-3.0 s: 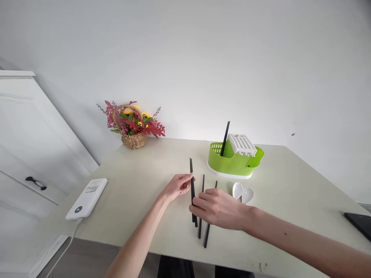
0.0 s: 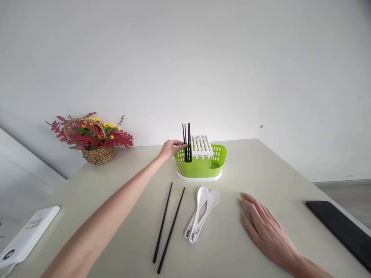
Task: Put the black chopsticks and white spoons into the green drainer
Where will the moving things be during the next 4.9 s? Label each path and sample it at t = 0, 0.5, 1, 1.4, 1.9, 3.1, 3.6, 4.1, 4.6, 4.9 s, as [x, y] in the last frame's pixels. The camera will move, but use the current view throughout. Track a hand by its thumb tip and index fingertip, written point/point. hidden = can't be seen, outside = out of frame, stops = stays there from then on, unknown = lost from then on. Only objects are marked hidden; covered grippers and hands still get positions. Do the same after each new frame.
pair of black chopsticks: [168, 226] [168, 226] [162, 226] [147, 214] [134, 201] [152, 216] [147, 225] [149, 220] [163, 135] [179, 143]
left hand: [188, 146]/[186, 146] [169, 172]/[164, 177] [163, 222]/[162, 219] [147, 214]/[151, 216] [135, 209]/[139, 206] [151, 230]/[152, 232] [143, 229]/[149, 227] [136, 203]/[144, 205] [165, 130]/[164, 132] [184, 137]/[179, 140]
right hand: [244, 217]/[240, 203] [244, 218]/[239, 204] [246, 220]/[240, 205] [246, 220]/[241, 207] [239, 220]/[235, 207] [169, 242]/[160, 232] [159, 255]/[165, 271] [186, 260]/outside [238, 218]/[235, 223] [236, 217]/[234, 225]

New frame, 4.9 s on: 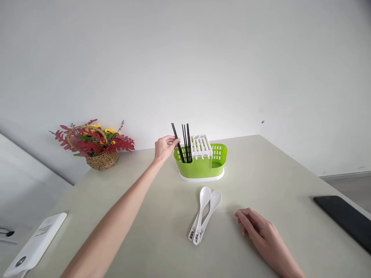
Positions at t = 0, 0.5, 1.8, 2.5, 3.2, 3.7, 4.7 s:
white soup spoon: [210, 213] [210, 213] [212, 221] [211, 208] [185, 160] [189, 165] [190, 165]
left hand: [183, 138]/[178, 141] [184, 141]/[182, 142] [156, 193]/[160, 198] [155, 197]/[159, 204] stops
right hand: [239, 216]/[238, 225] [238, 217]/[238, 225] [213, 203]/[224, 212] [213, 187]/[224, 197] [188, 160]/[188, 159] [191, 166]/[187, 166] [213, 193]/[216, 185]

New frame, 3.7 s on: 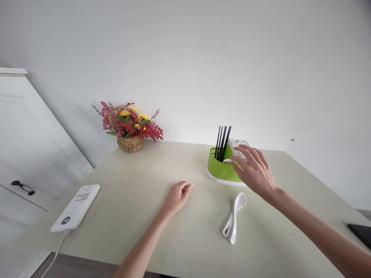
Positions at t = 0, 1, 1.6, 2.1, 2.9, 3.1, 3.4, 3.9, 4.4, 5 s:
white soup spoon: [235, 215] [235, 215] [231, 209] [228, 204] [231, 142] [226, 147] [219, 152] [219, 159] stops
right hand: [236, 163]/[232, 161] [254, 192]/[254, 186] [239, 192]/[235, 193] [241, 187]/[238, 189] [251, 137]/[247, 136] [237, 144]/[233, 144] [227, 152]/[223, 152] [224, 159]/[220, 160] [223, 162]/[219, 155] [246, 201]/[244, 198]

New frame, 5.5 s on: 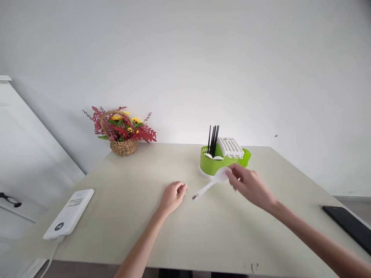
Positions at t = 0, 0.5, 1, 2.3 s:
white soup spoon: [213, 181] [215, 139] [203, 148] [202, 152]
right hand: [227, 172]/[229, 179] [223, 130]/[223, 131] [203, 146]/[207, 148] [230, 199]/[216, 194]

